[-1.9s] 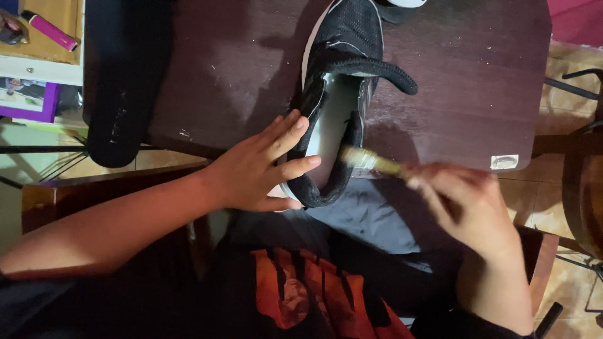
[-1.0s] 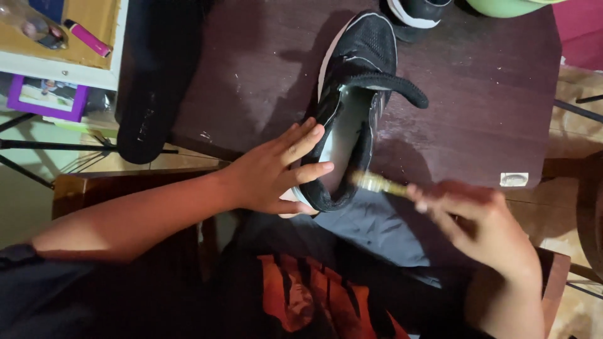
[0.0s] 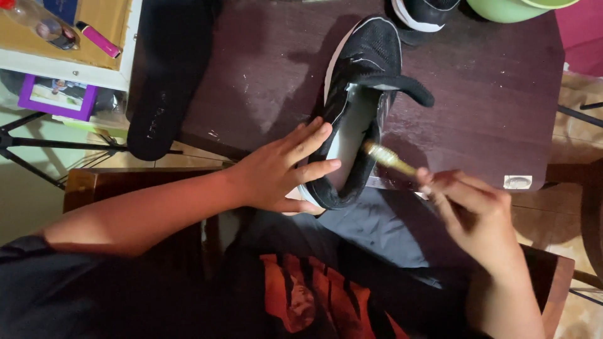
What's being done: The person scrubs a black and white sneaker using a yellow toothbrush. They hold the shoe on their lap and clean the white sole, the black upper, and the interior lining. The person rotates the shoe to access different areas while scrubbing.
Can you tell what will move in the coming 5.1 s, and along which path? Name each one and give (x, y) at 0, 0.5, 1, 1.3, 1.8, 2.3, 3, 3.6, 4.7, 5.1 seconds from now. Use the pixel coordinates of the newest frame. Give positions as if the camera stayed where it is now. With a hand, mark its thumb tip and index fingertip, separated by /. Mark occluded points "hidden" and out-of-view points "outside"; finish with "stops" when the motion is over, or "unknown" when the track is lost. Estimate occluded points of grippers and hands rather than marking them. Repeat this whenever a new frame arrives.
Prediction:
yellow toothbrush: (411, 170) (498, 51) outside outside (437, 177) (429, 176) (402, 181) (417, 195) (397, 172) (378, 137)
left hand: (320, 210)/(336, 164) (315, 209)/(333, 164) (320, 211)/(335, 167) (319, 209)/(334, 162) (315, 209)/(337, 164) (316, 208)/(335, 165) (308, 203)/(317, 161) (325, 219)/(309, 178) (323, 202)/(325, 177) (333, 207)/(324, 173)
right hand: (425, 200)/(417, 191) outside outside outside (457, 187)/(450, 176) (443, 194)/(429, 179) (410, 181)/(401, 181) (439, 194)/(428, 192) (406, 163)/(415, 160) (379, 134)/(389, 128)

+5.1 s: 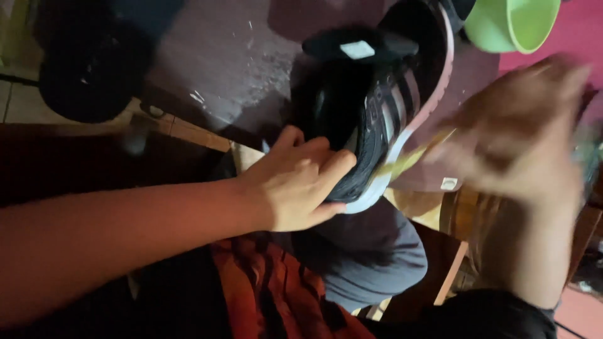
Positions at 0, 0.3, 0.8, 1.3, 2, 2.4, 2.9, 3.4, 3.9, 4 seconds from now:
black and white sneaker: (384, 108) (379, 109) (380, 106) (382, 105) (384, 119) (394, 114) (420, 140) (424, 154) stops
yellow toothbrush: (429, 147) (422, 149) (410, 150) (402, 164) (420, 152) (412, 142) (439, 145) (457, 165) (486, 146) (467, 164)
left hand: (339, 207)/(339, 170) (341, 209)/(364, 154) (337, 211)/(369, 138) (336, 208)/(369, 135) (322, 201)/(367, 138) (324, 207)/(360, 171) (358, 218)/(373, 210) (355, 217)/(370, 212) (350, 205)/(360, 205) (352, 208)/(358, 205)
right hand: (438, 146)/(439, 140) (438, 136)/(465, 96) (428, 122)/(498, 82) (416, 152)/(464, 118) (436, 150)/(421, 150) (414, 141)/(417, 130) (453, 150)/(464, 138) (464, 174)/(465, 169) (483, 160)/(478, 158) (476, 174)/(469, 167)

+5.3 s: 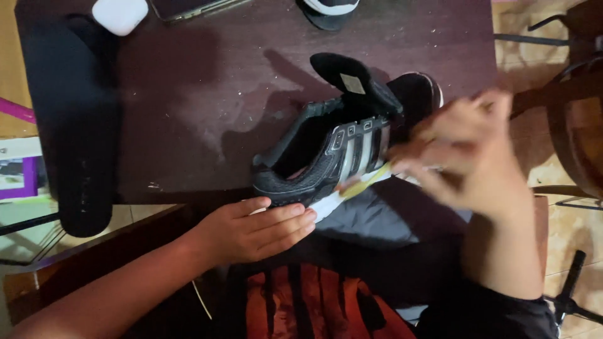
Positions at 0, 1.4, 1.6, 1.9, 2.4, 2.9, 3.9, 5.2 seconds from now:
black and white sneaker: (344, 151) (349, 150) (352, 152) (344, 144) (336, 141) (351, 162) (356, 158) (318, 144)
yellow toothbrush: (391, 169) (422, 130) (426, 124) (390, 161) (355, 171) (360, 186) (358, 95) (366, 164)
left hand: (296, 226)/(314, 221) (294, 234)/(317, 226) (296, 232)/(315, 225) (291, 227)/(308, 220) (287, 224)/(304, 214) (293, 239)/(319, 231) (286, 209)/(273, 161) (282, 222)/(289, 212)
right hand: (409, 165)/(411, 154) (424, 145)/(440, 141) (422, 148)/(438, 141) (397, 159)/(406, 155) (374, 162)/(375, 161) (374, 179)/(386, 178) (365, 90)/(363, 86) (377, 163)/(372, 156)

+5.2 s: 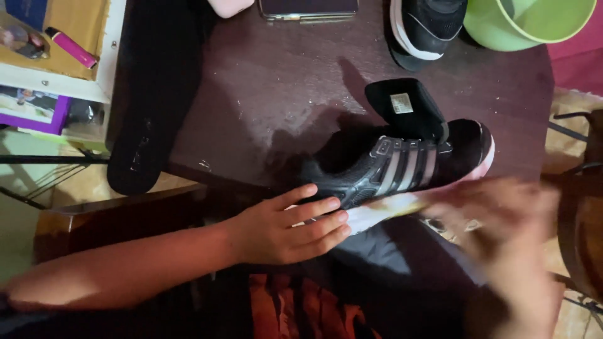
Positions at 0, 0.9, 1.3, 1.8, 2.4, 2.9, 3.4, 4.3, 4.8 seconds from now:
black and white sneaker: (396, 171) (401, 168) (407, 183) (402, 167) (407, 186) (404, 193) (405, 194) (404, 197) (403, 190)
yellow toothbrush: (429, 202) (488, 171) (438, 221) (425, 212) (449, 218) (448, 225) (452, 228) (500, 184) (512, 186)
left hand: (336, 235)/(347, 228) (343, 236)/(357, 230) (338, 240)/(363, 243) (339, 229)/(357, 222) (333, 241)/(360, 243) (330, 249)/(362, 251) (331, 248)/(361, 251) (330, 253)/(361, 254) (333, 246)/(356, 245)
right hand: (439, 205)/(438, 197) (481, 190)/(490, 202) (460, 217)/(462, 215) (444, 208)/(448, 202) (464, 218)/(466, 206) (465, 223)/(468, 213) (476, 222)/(475, 218) (496, 200)/(508, 194) (508, 204)/(523, 201)

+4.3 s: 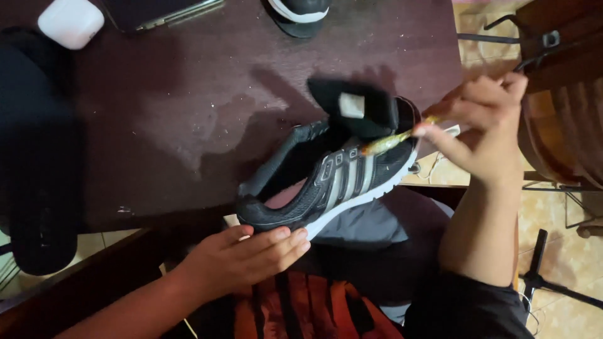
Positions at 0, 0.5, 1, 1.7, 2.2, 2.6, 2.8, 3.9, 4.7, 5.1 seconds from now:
black and white sneaker: (332, 177) (329, 169) (330, 168) (276, 158) (279, 181) (277, 190) (279, 185) (264, 191) (273, 183) (271, 184)
yellow toothbrush: (413, 133) (424, 131) (431, 128) (359, 163) (403, 176) (373, 200) (404, 197) (366, 197) (374, 199) (366, 199)
left hand: (277, 258)/(308, 248) (281, 249)/(300, 241) (278, 244)/(299, 240) (247, 210)/(257, 186) (287, 231)/(293, 222) (294, 238)/(298, 226) (288, 233)/(294, 224) (271, 236)/(282, 227) (283, 226)/(286, 221) (278, 228)/(285, 221)
right hand: (412, 150)/(425, 139) (423, 150)/(440, 141) (430, 142)/(442, 142) (365, 168)/(348, 149) (406, 184)/(400, 174) (388, 206)/(380, 191) (409, 203)/(395, 190) (389, 206)/(373, 185) (390, 201)/(393, 198) (379, 201)/(375, 188)

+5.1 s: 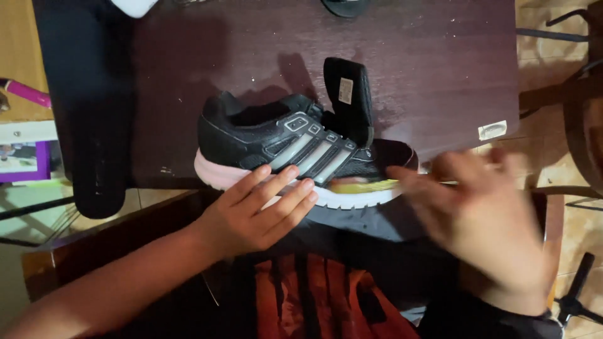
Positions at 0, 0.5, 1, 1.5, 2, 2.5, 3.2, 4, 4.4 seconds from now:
black and white sneaker: (303, 155) (298, 153) (300, 151) (301, 160) (298, 161) (297, 168) (300, 163) (306, 154) (307, 145)
yellow toothbrush: (398, 183) (431, 165) (434, 166) (400, 179) (448, 160) (421, 170) (429, 181) (393, 167) (376, 166)
left hand: (306, 199)/(313, 193) (303, 200)/(313, 192) (311, 198)/(321, 190) (312, 205)/(322, 195) (313, 213)/(317, 203) (313, 218)/(319, 206) (312, 214)/(319, 204) (280, 183)/(279, 164) (270, 174)/(278, 163)
right hand: (411, 186)/(408, 172) (433, 173)/(433, 153) (428, 168)/(424, 166) (409, 177)/(405, 168) (446, 160)/(445, 160) (421, 168)/(416, 172) (437, 181)/(425, 171) (430, 184)/(407, 148) (422, 193)/(390, 168)

